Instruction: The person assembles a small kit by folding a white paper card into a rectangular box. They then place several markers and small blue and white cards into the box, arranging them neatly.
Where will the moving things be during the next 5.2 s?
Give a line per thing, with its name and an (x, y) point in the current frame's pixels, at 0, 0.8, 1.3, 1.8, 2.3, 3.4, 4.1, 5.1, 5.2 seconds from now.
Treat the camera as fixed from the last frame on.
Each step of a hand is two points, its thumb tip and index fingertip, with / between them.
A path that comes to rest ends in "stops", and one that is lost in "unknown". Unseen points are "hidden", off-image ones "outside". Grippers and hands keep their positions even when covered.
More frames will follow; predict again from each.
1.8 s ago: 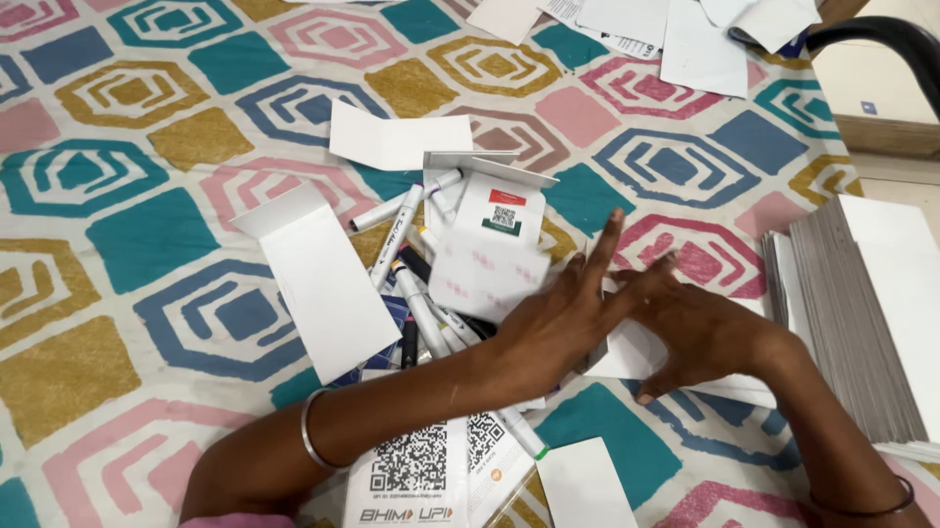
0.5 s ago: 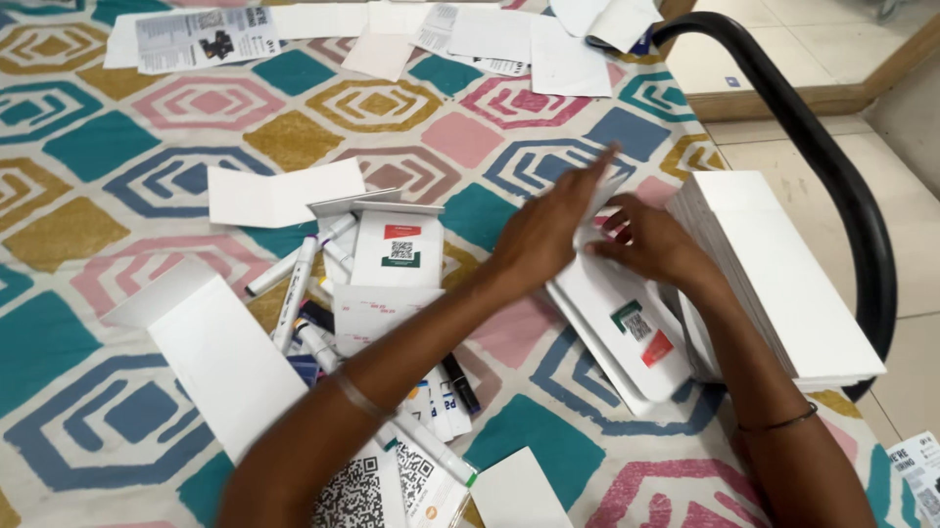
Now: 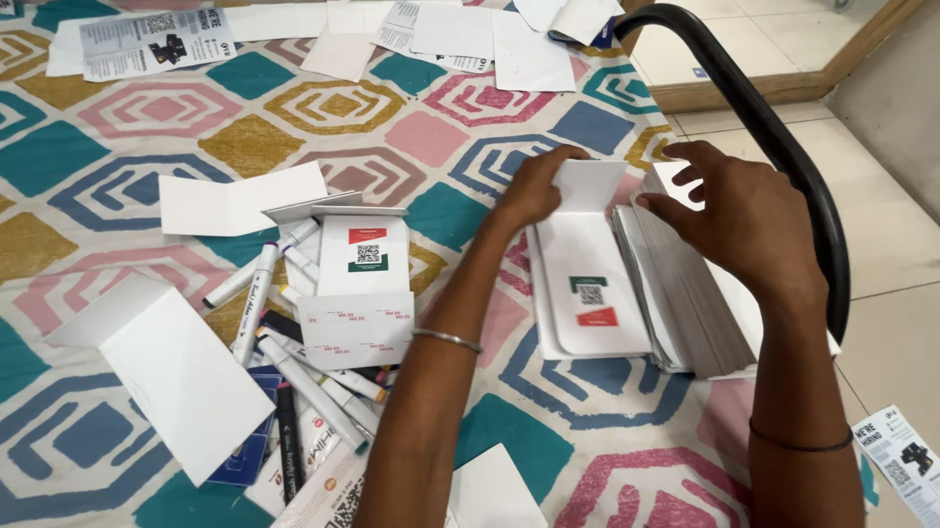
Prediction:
small stack of folded white QR cards: (587, 267) (584, 291) (588, 296) (584, 296) stops
left hand: (549, 193)/(583, 155) (532, 286)/(504, 224) (533, 287)/(508, 224) (534, 277)/(500, 225) (537, 286)/(504, 225) (547, 314)/(519, 248) (536, 285)/(506, 219) (529, 276)/(507, 216) (529, 276)/(508, 216)
right hand: (641, 204)/(671, 154) (612, 233)/(613, 178) (576, 211)/(601, 198) (579, 212)/(600, 193) (578, 211)/(600, 202) (574, 227)/(591, 181) (579, 225)/(599, 189) (578, 224)/(594, 176) (577, 225)/(594, 176)

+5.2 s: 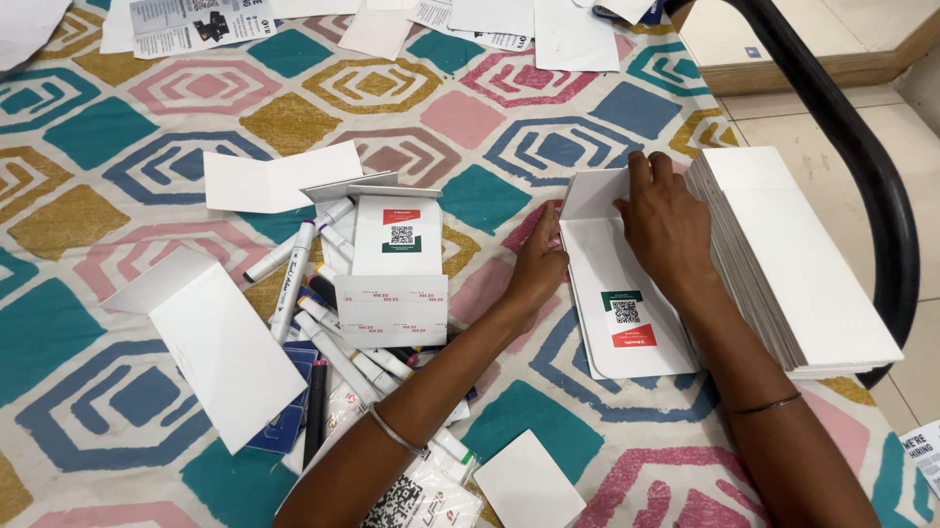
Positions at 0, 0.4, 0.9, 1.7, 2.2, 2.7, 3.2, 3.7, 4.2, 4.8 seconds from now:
small stack of folded white QR cards: (614, 280) (618, 282) (612, 183) stops
folded white QR card: (395, 268) (395, 268) (395, 268) (480, 354) (628, 266) (627, 276) (621, 275) stops
left hand: (565, 258)/(545, 196) (571, 260)/(549, 193) (464, 302)/(457, 232) (430, 353)/(414, 227) (538, 169)/(545, 139) (562, 207)/(579, 184) (562, 207)/(579, 190) (563, 209)/(579, 194) (562, 214)/(580, 192) (561, 220)/(582, 192)
right hand: (617, 207)/(638, 156) (628, 218)/(646, 134) (481, 321)/(478, 216) (550, 461)/(495, 328) (658, 365)/(639, 323) (621, 379)/(598, 302) (604, 379)/(595, 305) (603, 385)/(593, 300) stops

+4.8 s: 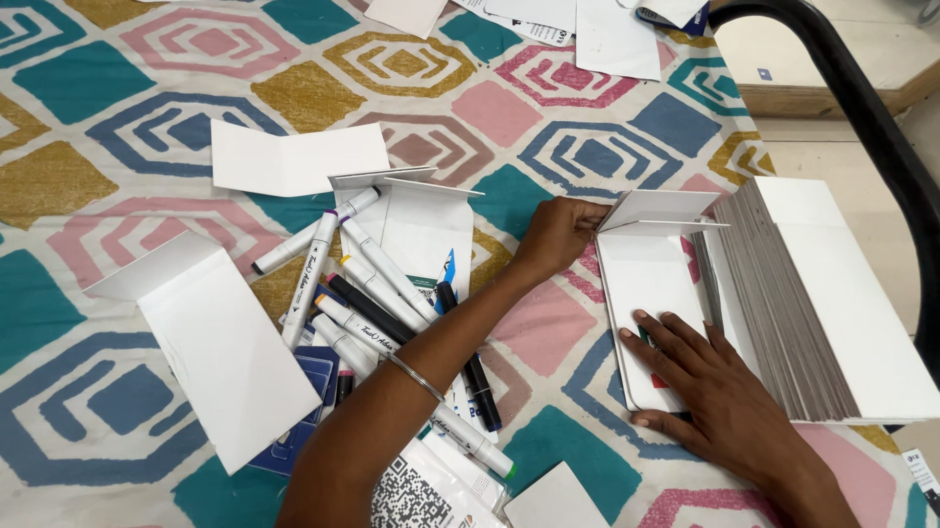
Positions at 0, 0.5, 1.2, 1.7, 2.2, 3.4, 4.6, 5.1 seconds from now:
folded white QR card: (652, 304) (652, 307) (660, 321) (660, 321) (660, 321) (660, 321) hidden hidden
folded white QR card: (426, 243) (426, 243) (426, 243) (426, 243) (421, 251) (517, 228) (653, 296) (648, 297)
left hand: (588, 235)/(614, 208) (595, 238)/(623, 201) (398, 206)/(413, 183) (411, 200)/(418, 151) (400, 200)/(413, 193) (468, 221)/(469, 191) (599, 223)/(614, 193) (587, 244)/(613, 206)
right hand: (632, 424)/(620, 333) (626, 421)/(618, 333) (474, 248)/(469, 214) (502, 246)/(493, 180) (485, 262)/(483, 185) (566, 252)/(587, 167) (635, 367)/(676, 317) (615, 358)/(664, 302)

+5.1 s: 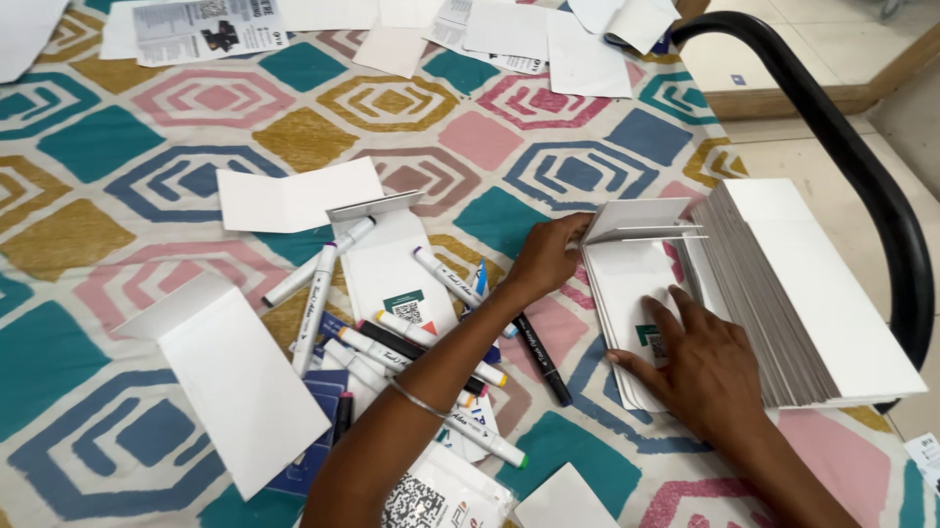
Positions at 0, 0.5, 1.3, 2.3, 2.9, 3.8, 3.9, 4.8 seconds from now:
folded white QR card: (636, 296) (632, 298) (649, 316) (649, 316) hidden hidden hidden hidden
folded white QR card: (391, 273) (391, 273) (366, 289) (663, 348) (657, 300) (643, 286) (638, 286) (657, 315)
bunch of markers: (411, 349) (411, 349) (411, 349) (411, 349) (411, 349) (411, 349) (411, 349) (455, 369)
left hand: (578, 252)/(599, 214) (576, 250)/(596, 222) (373, 220)/(392, 204) (644, 280)/(668, 256) (579, 245)/(597, 202) (589, 243)/(603, 215) (588, 244)/(599, 214) (391, 389)/(457, 290)
right hand: (612, 357)/(654, 300) (608, 353)/(644, 298) (456, 315)/(464, 265) (619, 433)/(676, 327) (627, 381)/(674, 316) (616, 321)/(674, 261) (609, 320)/(666, 260) (500, 373)/(528, 287)

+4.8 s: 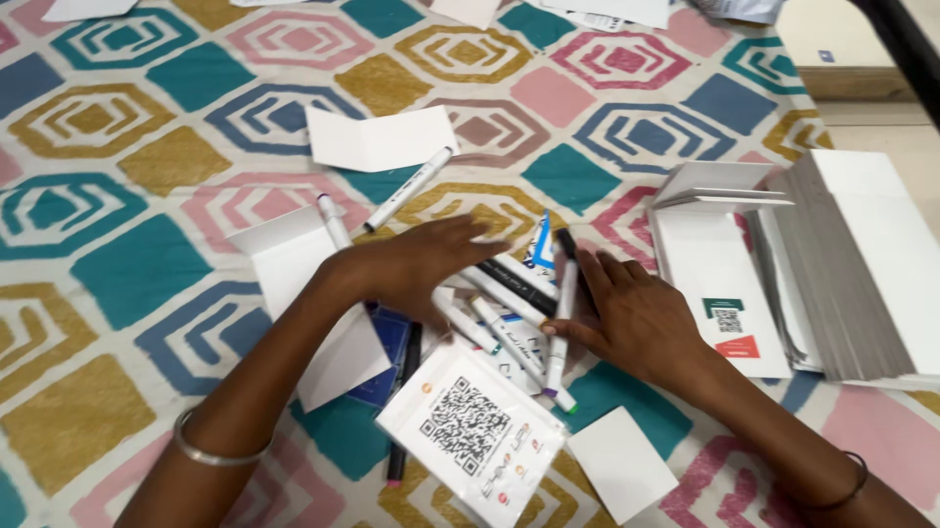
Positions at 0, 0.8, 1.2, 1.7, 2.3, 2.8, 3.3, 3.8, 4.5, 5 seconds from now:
bunch of markers: (514, 308) (516, 308) (507, 280) (576, 268) (567, 274) (562, 279) (517, 248) (762, 253) (833, 223) (811, 244)
left hand: (437, 334)/(509, 243) (488, 313)/(485, 214) (512, 294)/(431, 209) (612, 277)/(576, 186) (602, 268)/(598, 197) (609, 292)/(593, 249) (562, 234)/(529, 195) (823, 232)/(773, 174) (706, 206)/(671, 132) (797, 258)/(764, 211)
right hand: (547, 327)/(582, 245) (535, 377)/(517, 245) (530, 341)/(526, 231) (538, 320)/(558, 260) (528, 324)/(555, 269) (526, 321)/(543, 281) (506, 314)/(537, 248) (730, 334)/(814, 251) (812, 282)/(881, 215) (778, 281)/(859, 238)

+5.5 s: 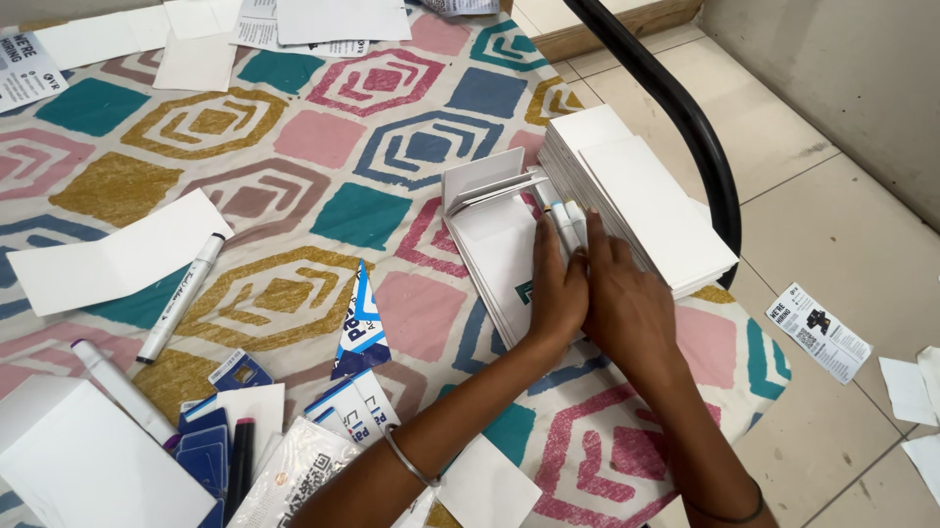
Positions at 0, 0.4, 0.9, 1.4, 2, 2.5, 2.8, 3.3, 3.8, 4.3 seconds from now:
bunch of markers: (567, 232) (573, 259) (578, 247) (582, 252) (578, 248) (573, 238) (577, 236) (563, 247) (574, 246) (553, 245)
left hand: (578, 251)/(545, 217) (549, 218)/(525, 207) (544, 216)/(532, 194) (551, 216)/(530, 199) (549, 217)/(537, 192) (550, 219)/(552, 197) (588, 241)/(571, 202) (546, 222)/(550, 201) (566, 306)/(560, 250) (570, 310)/(540, 237)
right hand: (587, 289)/(601, 216) (596, 336)/(609, 269) (619, 325)/(618, 313) (658, 355)/(624, 334) (652, 369)/(617, 321) (643, 354)/(610, 303) (646, 361)/(603, 304) (603, 355)/(570, 314) (632, 259)/(598, 235) (600, 291)/(567, 258)

